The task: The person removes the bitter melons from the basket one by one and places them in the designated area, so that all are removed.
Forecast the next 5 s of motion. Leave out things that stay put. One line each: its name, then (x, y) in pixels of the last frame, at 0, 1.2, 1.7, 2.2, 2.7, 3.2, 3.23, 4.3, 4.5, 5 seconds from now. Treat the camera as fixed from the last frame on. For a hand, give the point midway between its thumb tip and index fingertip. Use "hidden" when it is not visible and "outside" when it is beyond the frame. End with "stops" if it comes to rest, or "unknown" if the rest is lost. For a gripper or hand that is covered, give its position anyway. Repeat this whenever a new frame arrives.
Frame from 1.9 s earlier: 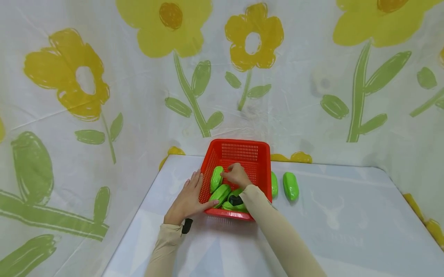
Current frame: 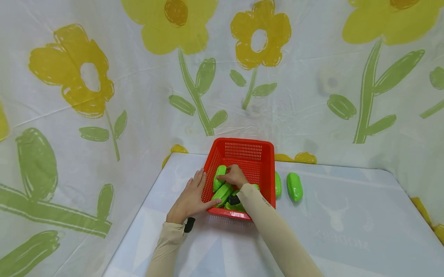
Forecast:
green bitter melon: (219, 177) (221, 170) (224, 167) (230, 164) (238, 163) (250, 164) (251, 164) (279, 167) (285, 168) (299, 171)
right hand: (218, 177) (223, 167) (227, 163) (233, 160) (241, 159) (254, 161) (255, 161) (286, 165) (292, 166) (306, 169)

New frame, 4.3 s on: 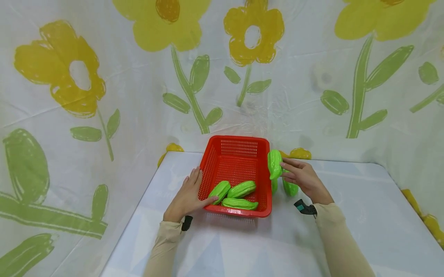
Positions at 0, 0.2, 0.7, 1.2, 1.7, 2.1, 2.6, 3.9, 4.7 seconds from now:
green bitter melon: (275, 164) (281, 165) (294, 167) (306, 170) (312, 173) (313, 177) (312, 182) (308, 185) (309, 187)
right hand: (281, 161) (287, 162) (301, 165) (313, 169) (318, 173) (319, 176) (318, 179) (314, 181) (320, 180)

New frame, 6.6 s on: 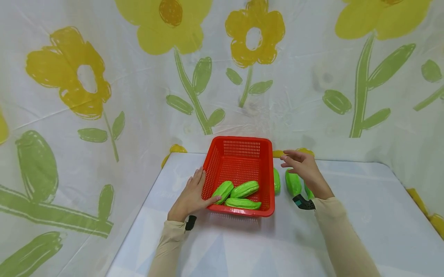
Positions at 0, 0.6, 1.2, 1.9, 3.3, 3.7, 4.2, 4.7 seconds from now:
right hand: (282, 154) (259, 158) (246, 169) (245, 177) (245, 176) (243, 178) stops

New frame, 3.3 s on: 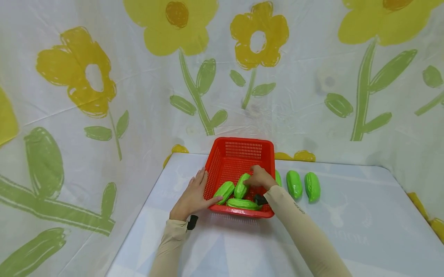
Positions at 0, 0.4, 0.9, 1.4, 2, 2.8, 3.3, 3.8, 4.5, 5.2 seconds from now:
green bitter melon: (242, 186) (241, 185) (241, 185) (240, 184) (240, 178) (240, 175) (242, 173) (239, 174) (236, 172) (255, 165)
right hand: (246, 177) (245, 179) (243, 180) (242, 177) (243, 171) (243, 169) (245, 167) (242, 168) (240, 165) (260, 158)

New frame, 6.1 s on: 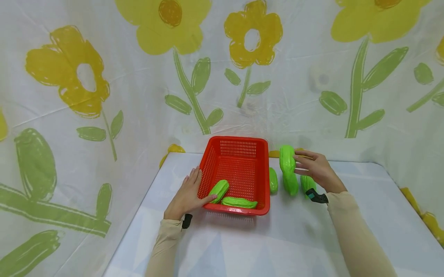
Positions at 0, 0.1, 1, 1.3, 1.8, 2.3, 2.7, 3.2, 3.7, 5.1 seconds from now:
green bitter melon: (308, 185) (308, 185) (308, 185) (308, 185) (305, 183) (303, 183) (300, 184) (295, 185) stops
green bitter melon: (287, 159) (292, 161) (324, 175) (324, 181) (319, 184) (315, 184) (312, 184) (309, 185) stops
green bitter melon: (291, 184) (291, 184) (291, 184) (291, 184) (291, 184) (289, 181) (287, 181) (282, 181) stops
right hand: (293, 155) (298, 155) (332, 170) (332, 176) (326, 178) (322, 177) (318, 178) (314, 178) (324, 169) (265, 143)

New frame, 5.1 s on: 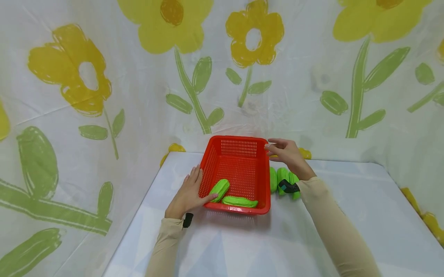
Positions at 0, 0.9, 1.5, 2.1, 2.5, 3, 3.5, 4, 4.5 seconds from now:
right hand: (266, 142) (238, 156) (230, 167) (225, 176) (224, 180) (219, 185) (220, 186) (220, 183) (219, 182)

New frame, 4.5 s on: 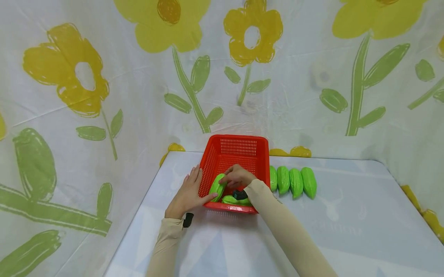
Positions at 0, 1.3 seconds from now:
green bitter melon: (218, 187) (224, 178)
right hand: (219, 181) (228, 169)

